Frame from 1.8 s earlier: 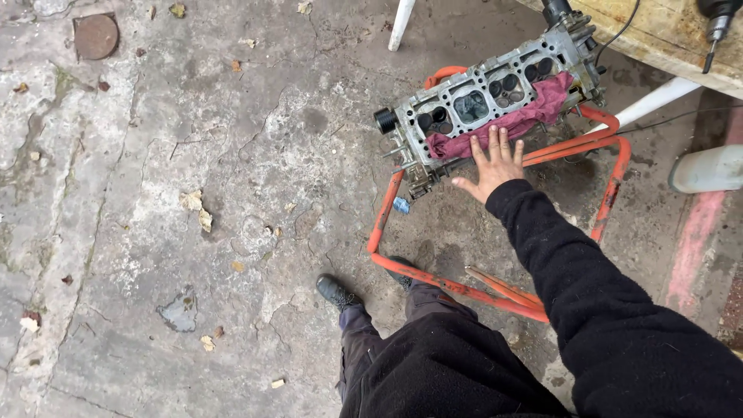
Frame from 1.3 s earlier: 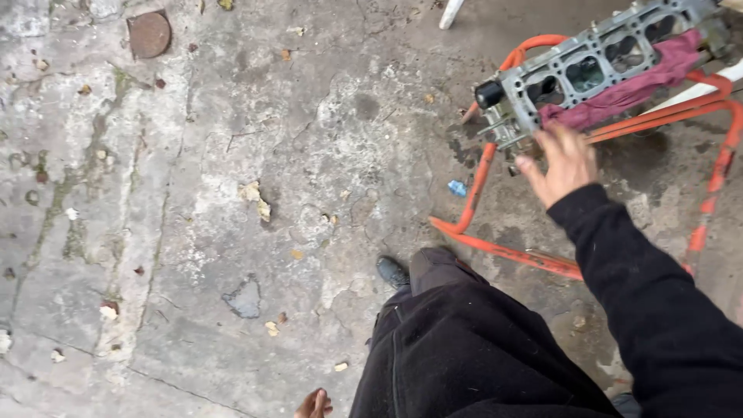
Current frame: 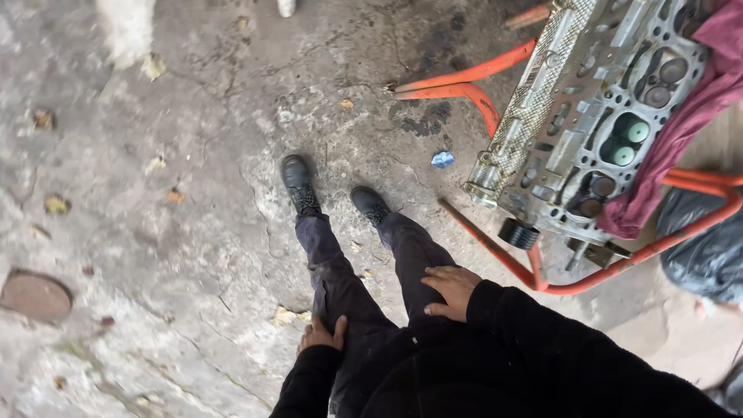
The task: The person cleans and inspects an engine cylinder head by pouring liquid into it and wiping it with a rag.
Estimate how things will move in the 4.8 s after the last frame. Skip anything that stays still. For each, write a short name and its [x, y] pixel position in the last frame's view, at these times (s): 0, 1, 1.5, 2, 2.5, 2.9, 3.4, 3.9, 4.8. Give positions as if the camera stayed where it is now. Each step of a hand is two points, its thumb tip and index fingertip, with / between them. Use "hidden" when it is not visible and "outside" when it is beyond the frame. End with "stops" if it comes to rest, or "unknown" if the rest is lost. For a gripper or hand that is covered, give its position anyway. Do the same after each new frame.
left hand: [343, 319]/[312, 312] [469, 132]/[503, 110] [515, 110]/[558, 113] [495, 145]/[528, 138] [337, 237]/[334, 230] [317, 269]/[305, 262] [313, 270]/[303, 260] [293, 269]/[283, 264] [323, 267]/[308, 255]
right hand: [429, 312]/[426, 280] [359, 288]/[398, 258] [362, 285]/[400, 258] [365, 284]/[403, 255] [368, 284]/[403, 255] [365, 282]/[400, 254] [361, 280]/[397, 252] [354, 282]/[391, 255] [361, 287]/[397, 260]

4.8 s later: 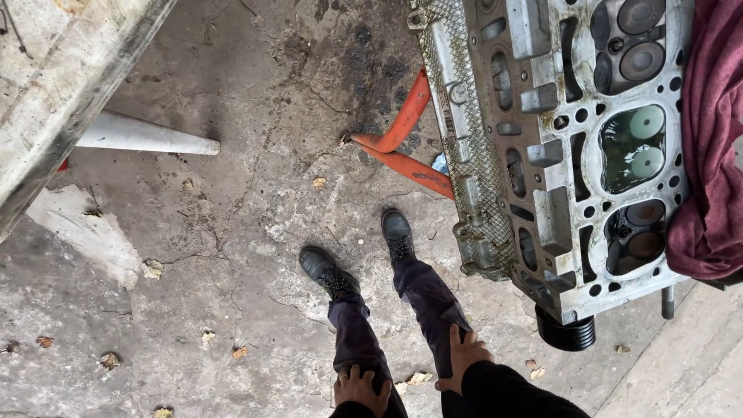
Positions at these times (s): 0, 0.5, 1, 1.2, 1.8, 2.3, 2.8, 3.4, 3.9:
left hand: [389, 384]/[369, 372] [391, 381]/[370, 372] [389, 380]/[368, 367] [388, 380]/[366, 368] [384, 378]/[362, 361] [376, 378]/[355, 360] [494, 340]/[450, 335] [676, 324]/[576, 268] [673, 270]/[562, 228]
right hand: [438, 389]/[458, 326] [440, 386]/[459, 325] [441, 386]/[460, 327] [440, 387]/[460, 330] [440, 389]/[462, 332] [406, 409]/[429, 397] outside/[421, 404] [423, 392]/[452, 360] [410, 417]/[438, 385]

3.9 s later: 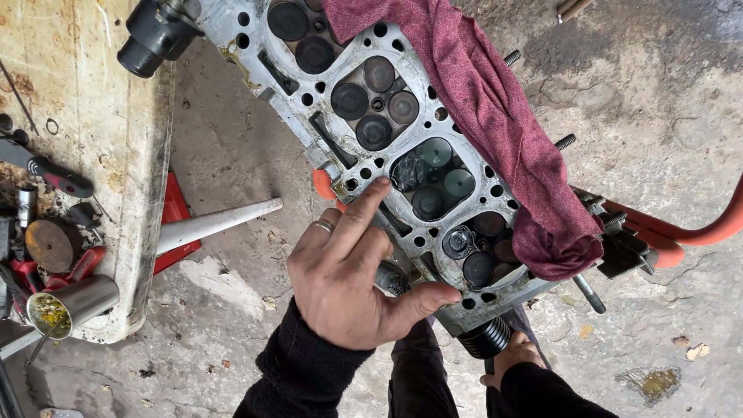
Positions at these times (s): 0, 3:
left hand: [456, 295]/[370, 272] [328, 337]/[327, 323]
right hand: [492, 414]/[521, 380] [443, 400]/[452, 383]

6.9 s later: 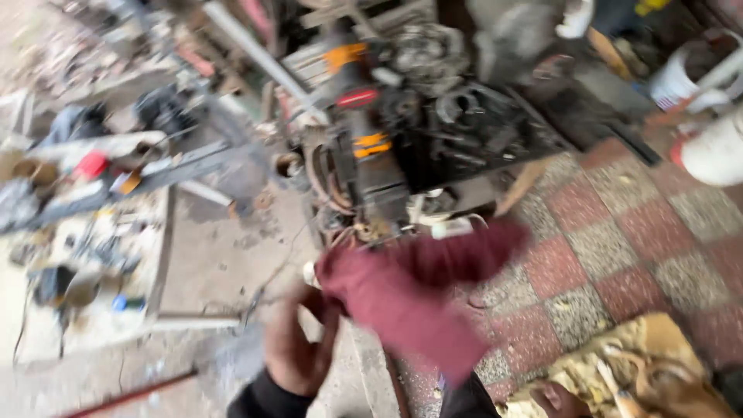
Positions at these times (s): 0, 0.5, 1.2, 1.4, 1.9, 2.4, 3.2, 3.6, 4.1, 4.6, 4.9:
small maroon wiping rag: [406, 290] outside outside outside outside outside outside outside outside outside outside
left hand: [347, 318]/[340, 303] outside outside outside outside outside outside outside outside outside outside
right hand: [522, 395]/[524, 382] outside outside outside outside outside outside outside outside outside outside

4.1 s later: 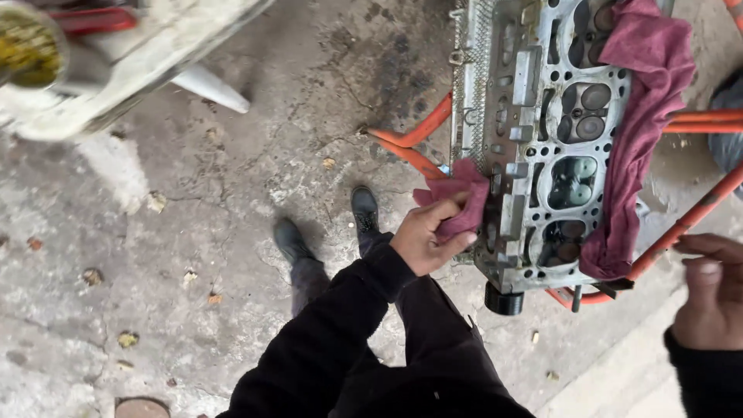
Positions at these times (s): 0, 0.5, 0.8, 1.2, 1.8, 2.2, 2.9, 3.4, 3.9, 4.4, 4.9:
small maroon wiping rag: [460, 200] [474, 191] [474, 191] [474, 192] [480, 187] [483, 188] [475, 182] [481, 188] [490, 197] [489, 192] [403, 200]
left hand: [471, 238]/[457, 222] [462, 238]/[457, 216] [455, 242]/[497, 199] [456, 240]/[492, 200] [464, 235]/[475, 191] [467, 211]/[474, 189] [458, 205]/[462, 195] [467, 212]/[498, 198] [471, 213]/[493, 203] [468, 213]/[499, 201] [403, 228]/[402, 220]
right hand: [696, 263]/[686, 259] [640, 347]/[638, 340] [538, 361]/[549, 344] [496, 326]/[521, 310] [493, 327]/[520, 307] [492, 324]/[519, 308] [497, 315]/[519, 301] [499, 317]/[520, 304] [499, 310]/[522, 298] [504, 315]/[526, 304] [511, 322]/[524, 311]

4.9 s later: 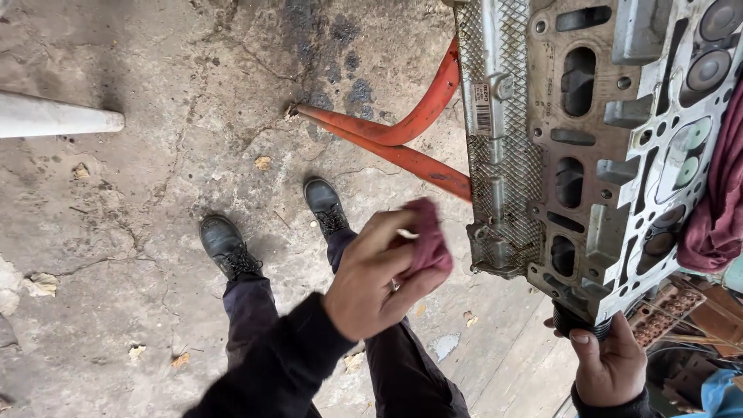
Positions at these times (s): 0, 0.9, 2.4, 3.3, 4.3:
small maroon wiping rag: [427, 238] [286, 342] [298, 362] [427, 240] [504, 175]
left hand: [446, 285]/[435, 267] [305, 369]/[296, 367] [299, 381]/[292, 378] [435, 260]/[435, 253] [501, 228]/[501, 205]
right hand: [581, 328]/[581, 302] [466, 361]/[462, 336] [335, 387]/[364, 327] [339, 391]/[362, 337] [330, 377]/[347, 333]

